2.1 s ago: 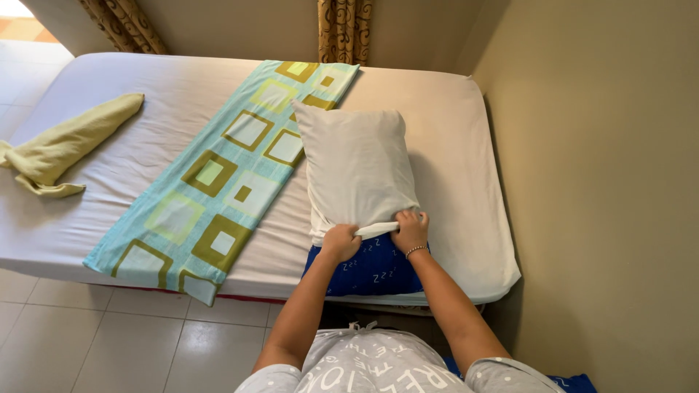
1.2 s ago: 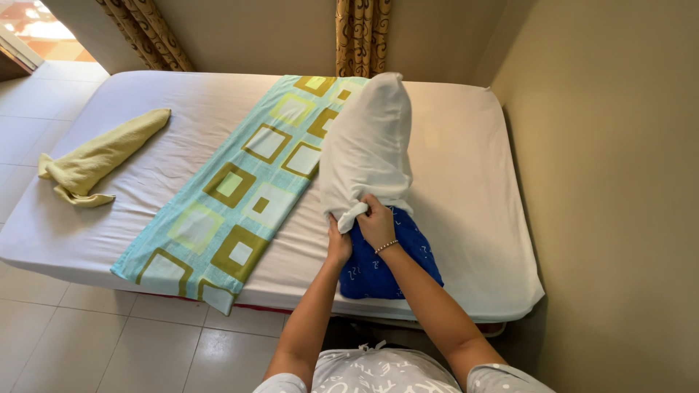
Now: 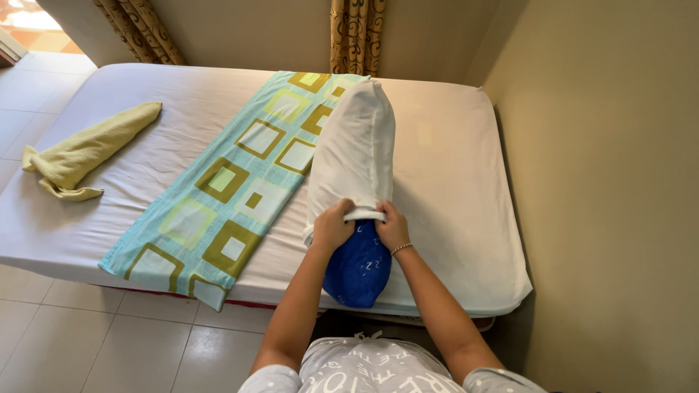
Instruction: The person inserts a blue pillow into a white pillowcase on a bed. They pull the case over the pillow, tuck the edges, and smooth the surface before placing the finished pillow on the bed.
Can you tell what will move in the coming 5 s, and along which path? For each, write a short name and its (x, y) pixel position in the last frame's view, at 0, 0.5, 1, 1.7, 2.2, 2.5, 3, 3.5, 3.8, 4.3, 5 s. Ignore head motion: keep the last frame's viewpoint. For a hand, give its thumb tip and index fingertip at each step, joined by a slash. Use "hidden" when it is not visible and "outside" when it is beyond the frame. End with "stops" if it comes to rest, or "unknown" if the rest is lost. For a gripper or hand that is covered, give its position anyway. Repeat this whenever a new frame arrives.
blue patterned pillow: (358, 262) (359, 265) (392, 248) (360, 268) (354, 274) (356, 279) (350, 276) (356, 275) (369, 257) (361, 252) (365, 270)
white pillowcase: (354, 153) (350, 157) (371, 152) (362, 175) (356, 178) (352, 179) (345, 179) (342, 185) (351, 166) (368, 139) (354, 159)
left hand: (351, 215)/(353, 206) (342, 223)/(322, 208) (329, 208)/(322, 199) (331, 245)/(321, 240) (321, 241)/(327, 229) (346, 260)/(341, 250) (324, 241)/(320, 225) (310, 258)/(301, 233) (355, 244)/(320, 219) (346, 215)/(339, 198) (351, 226)/(323, 212)
right hand: (376, 214)/(379, 210) (388, 212)/(387, 213) (339, 223)/(338, 214) (388, 233)/(382, 224) (381, 238)/(373, 219) (382, 239)/(378, 230) (377, 230)/(381, 215) (398, 238)/(400, 229) (397, 211)/(391, 204) (364, 213)/(361, 201) (369, 229)/(366, 219)

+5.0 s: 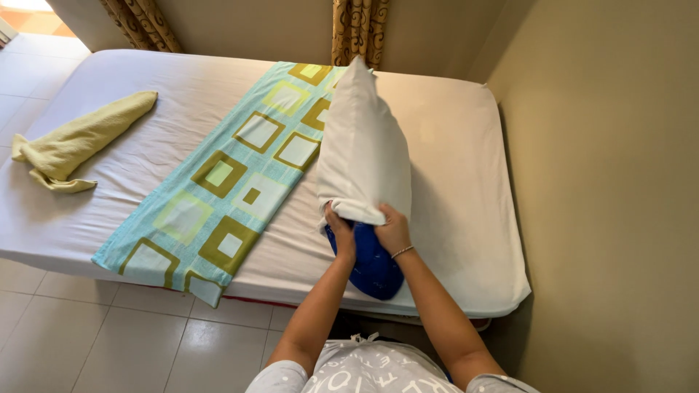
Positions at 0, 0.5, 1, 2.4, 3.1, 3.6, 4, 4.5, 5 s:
blue patterned pillow: (371, 259) (369, 262) (375, 245) (376, 252) (371, 232) (377, 233) (379, 241) (373, 231) (356, 223)
white pillowcase: (364, 147) (361, 162) (349, 151) (361, 165) (353, 132) (350, 133) (349, 139) (347, 136) (317, 151)
left hand: (359, 215)/(330, 200) (329, 247)/(330, 237) (358, 232)/(334, 207) (317, 256)/(306, 247) (349, 217)/(344, 209) (355, 213)/(352, 207) (357, 226)/(348, 212) (381, 252)/(370, 214) (341, 226)/(322, 209)
right hand: (377, 218)/(374, 209) (384, 222)/(386, 207) (381, 194)/(377, 202) (406, 225)/(431, 233) (361, 214)/(385, 197) (403, 186)/(395, 192) (401, 188)/(394, 189) (397, 189)/(388, 180) (389, 195)/(376, 186)

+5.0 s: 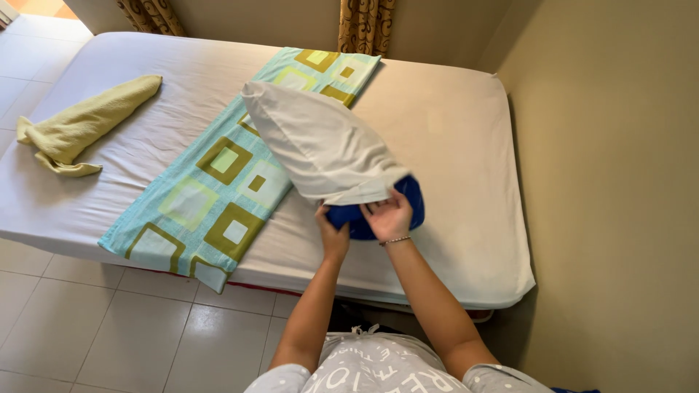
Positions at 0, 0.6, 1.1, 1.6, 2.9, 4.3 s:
blue patterned pillow: (360, 218) (415, 212) (351, 233) (357, 236) hidden (386, 254)
white pillowcase: (323, 145) (331, 159) (364, 141) (358, 151) (351, 171) (380, 138)
left hand: (346, 220)/(327, 204) (336, 205)/(319, 193) (333, 195)/(324, 192) (338, 240)/(331, 226) (298, 247)/(292, 254) (365, 202)/(370, 195)
right hand: (394, 190)/(382, 181) (364, 201)/(349, 197) (357, 207)/(350, 205) (393, 209)/(381, 201) (409, 247)/(396, 254) (354, 238)/(354, 230)

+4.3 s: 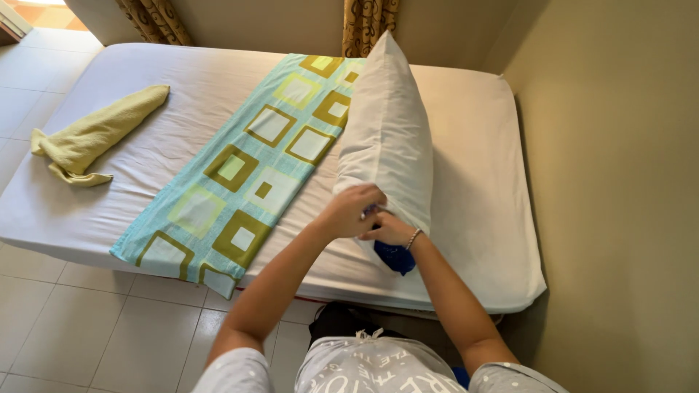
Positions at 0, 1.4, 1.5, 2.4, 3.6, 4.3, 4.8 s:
blue patterned pillow: (393, 255) (362, 176) (365, 170) (370, 185) (374, 200) (373, 201) (403, 218)
white pillowcase: (386, 140) (347, 146) (346, 142) (352, 164) (349, 169) (353, 168) (359, 176)
left hand: (371, 204)/(376, 196) (288, 205)/(296, 199) (289, 210)/(297, 204) (314, 193)/(318, 185) (323, 183)/(322, 179) (322, 190)/(319, 186) (313, 211)/(313, 207)
right hand: (361, 239)/(361, 231) (417, 200)/(418, 196) (425, 190)/(425, 186) (400, 200)/(407, 201) (392, 208)/(377, 197) (374, 208)/(397, 196) (395, 221)/(411, 204)

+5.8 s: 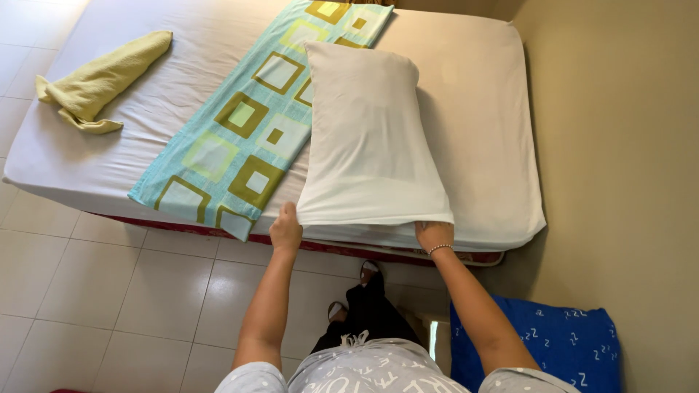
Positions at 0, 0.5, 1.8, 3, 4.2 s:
white pillowcase: (369, 140) (366, 154) (376, 144) (372, 136) (368, 156)
left hand: (292, 215)/(293, 209) (286, 240)/(285, 230) (345, 203)/(341, 196) (333, 182)/(323, 172) (321, 270)/(308, 240)
right hand: (416, 218)/(426, 206) (436, 243)/(432, 229) (417, 210)/(421, 199) (430, 188)/(430, 188) (452, 224)/(446, 225)

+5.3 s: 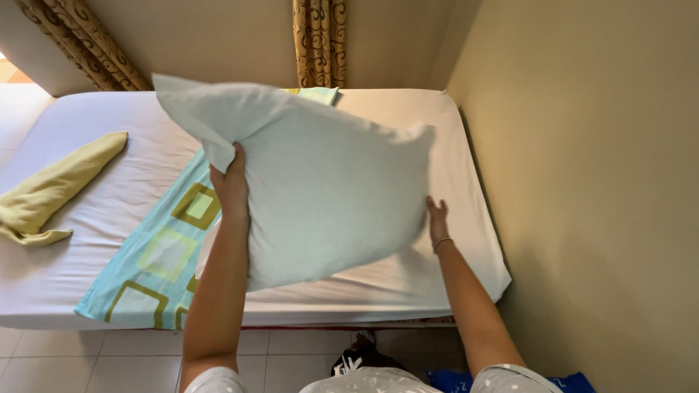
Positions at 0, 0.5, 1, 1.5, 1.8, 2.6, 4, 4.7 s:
white pillowcase: (322, 180) (345, 217) (347, 205) (345, 207) (338, 216) (378, 207) (368, 214) (370, 212)
left hand: (239, 144)/(228, 135) (348, 239)/(317, 210) (358, 214)/(341, 186) (286, 200)/(261, 200) (280, 207)/(265, 214) (281, 181)/(283, 187) (344, 201)/(319, 184) (365, 196)/(347, 173)
right hand: (429, 197)/(443, 198) (408, 227)/(429, 210) (394, 212)/(418, 197) (421, 181)/(427, 194) (401, 190)/(409, 207) (477, 201)/(478, 215) (393, 212)/(412, 194) (385, 197)/(394, 178)

